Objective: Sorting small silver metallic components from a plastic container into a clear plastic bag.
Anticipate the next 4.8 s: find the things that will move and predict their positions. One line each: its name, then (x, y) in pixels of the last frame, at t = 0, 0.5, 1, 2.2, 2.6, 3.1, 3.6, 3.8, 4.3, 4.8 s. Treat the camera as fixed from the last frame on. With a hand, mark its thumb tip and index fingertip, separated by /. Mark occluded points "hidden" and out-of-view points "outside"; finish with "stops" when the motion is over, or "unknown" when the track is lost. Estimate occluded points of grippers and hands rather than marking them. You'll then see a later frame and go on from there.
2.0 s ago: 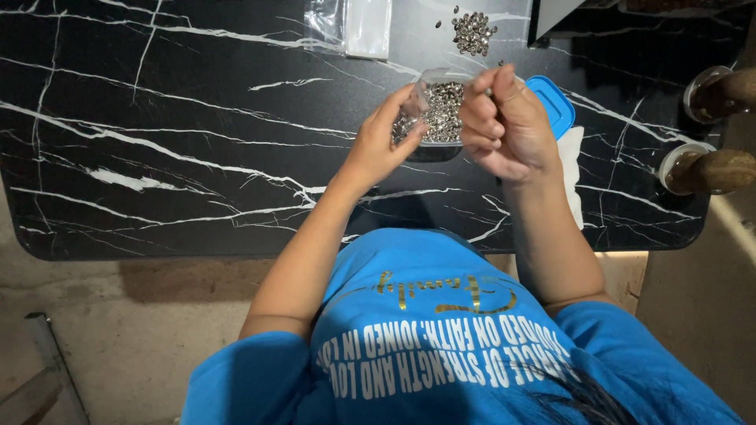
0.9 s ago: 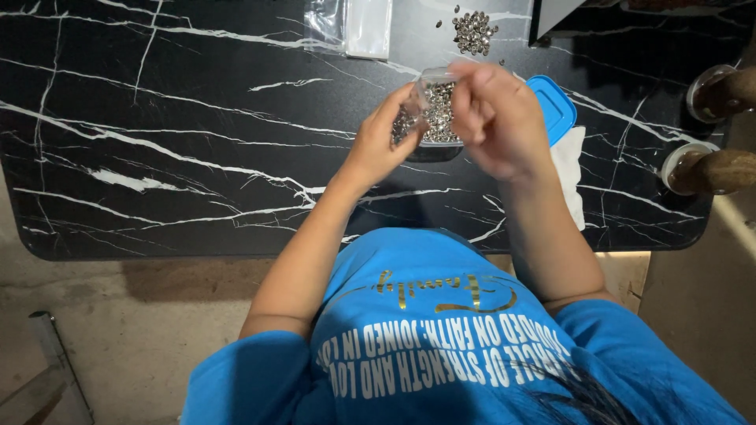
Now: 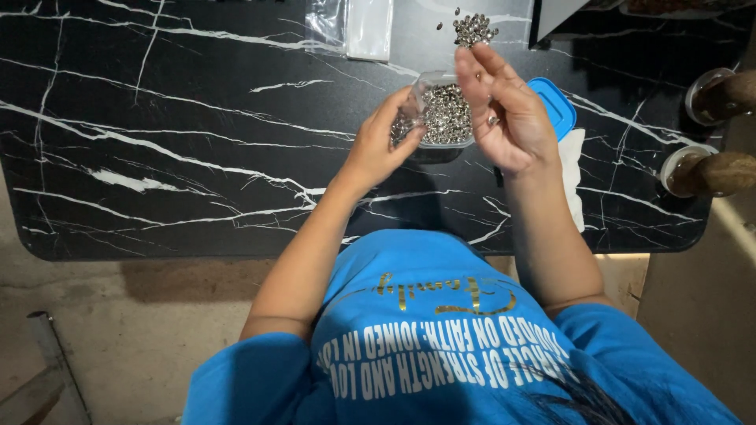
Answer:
handful of small silver components: (488, 104) (502, 73) (512, 50) hidden hidden (478, 97) (479, 97) (480, 97) (482, 96) hidden
right hand: (488, 76)/(479, 49) (498, 14)/(494, 28) (523, 41)/(515, 27) (451, 101)/(447, 92) (462, 95)/(445, 75) (491, 87)/(478, 73) (455, 105)/(451, 99) (438, 109)/(431, 90) (488, 97)/(487, 49) (466, 91)/(470, 89)

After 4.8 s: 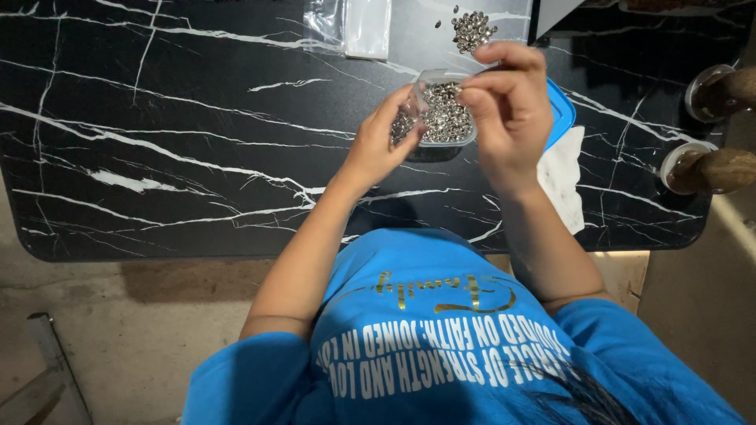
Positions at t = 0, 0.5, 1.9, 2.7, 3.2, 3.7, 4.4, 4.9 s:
handful of small silver components: hidden hidden (455, 104) (467, 95) (480, 96) (475, 80) (465, 106) (464, 99)
right hand: (466, 89)/(470, 87) (437, 101)/(429, 87) (463, 80)/(448, 81) (474, 81)/(466, 81) (451, 98)/(443, 91) (482, 64)/(464, 55) (468, 77)/(453, 67) (466, 78)/(450, 67)

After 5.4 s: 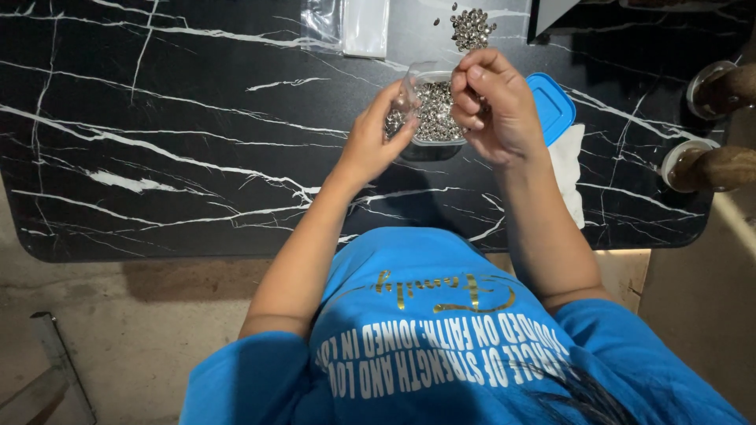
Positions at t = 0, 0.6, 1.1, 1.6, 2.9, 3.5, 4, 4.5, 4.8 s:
small clear plastic bag of silver components: (400, 107) (338, 87) (336, 94) (331, 104) (404, 111) stops
left hand: (418, 123)/(412, 79) (362, 96)/(343, 56) (359, 106)/(340, 66) (356, 110)/(333, 72) (417, 127)/(410, 81) (415, 123)/(406, 83) (422, 130)/(415, 84) (419, 127)/(412, 81) (422, 126)/(410, 81)
right hand: (472, 71)/(470, 66) (431, 87)/(432, 88) (368, 119)/(371, 114) (368, 182)/(364, 181) (473, 62)/(453, 67) (475, 70)/(462, 66) (445, 76)/(431, 65) (464, 65)/(449, 73) (437, 86)/(421, 77)

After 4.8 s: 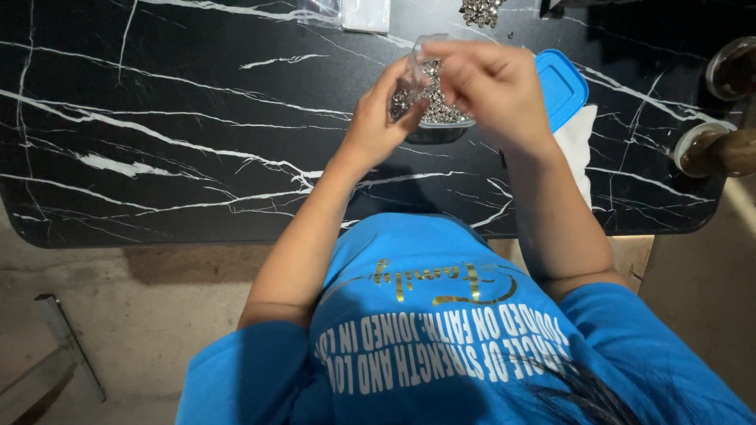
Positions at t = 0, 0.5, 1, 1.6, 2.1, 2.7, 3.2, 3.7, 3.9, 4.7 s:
handful of small silver components: hidden (474, 62) hidden hidden (478, 56) (490, 57) (501, 57) (483, 65) (478, 67) (464, 74)
left hand: (430, 107)/(418, 58) (425, 106)/(414, 60) (426, 105)/(419, 57) (426, 106)/(415, 56) (421, 104)/(410, 55) (434, 108)/(427, 60) (421, 107)/(411, 59) (427, 108)/(419, 62) (413, 99)/(404, 53) (414, 100)/(406, 55)
right hand: (447, 63)/(430, 54) (477, 42)/(463, 30) (465, 41)/(459, 40) (431, 70)/(427, 50) (499, 57)/outside (472, 71)/(457, 29) (553, 33)/outside (515, 37)/outside (445, 67)/(446, 60) (469, 41)/(461, 45)

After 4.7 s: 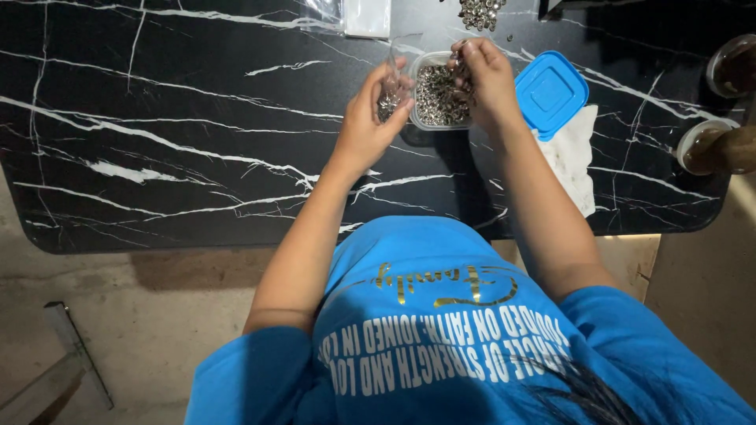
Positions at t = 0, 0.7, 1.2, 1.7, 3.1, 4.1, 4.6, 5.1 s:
handful of small silver components: (462, 78) (472, 86) (469, 73) (487, 64) (473, 83) (480, 76) (496, 70) (495, 79)
right hand: (466, 45)/(458, 50) (477, 55)/(467, 66) (437, 68)/(437, 72) (493, 40)/(458, 29) (437, 83)/(441, 77) (447, 68)/(429, 55) (513, 36)/(486, 46) (491, 52)/(469, 30)

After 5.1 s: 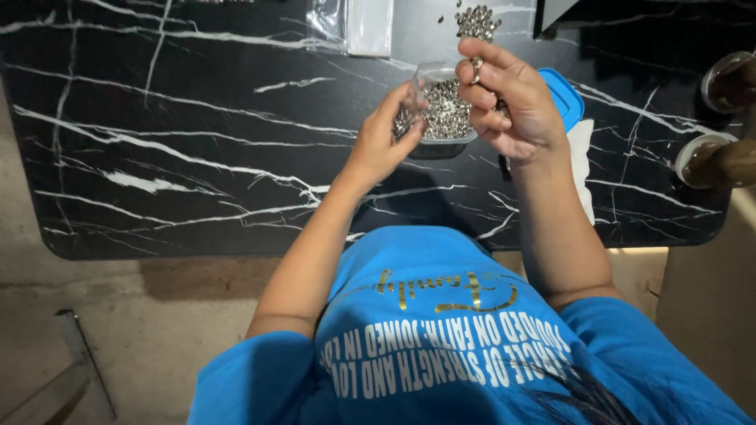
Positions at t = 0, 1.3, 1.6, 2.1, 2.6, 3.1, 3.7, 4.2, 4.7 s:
handful of small silver components: (493, 94) (472, 97) (486, 95) (489, 99) (491, 103) (501, 61) (501, 47) (501, 75) (475, 102)
right hand: (488, 69)/(467, 49) (470, 60)/(446, 57) (495, 64)/(476, 68) (472, 81)/(466, 82) (483, 73)/(457, 62) (496, 27)/(483, 23) (496, 22)/(486, 11) (512, 31)/(488, 39) (442, 100)/(429, 93)

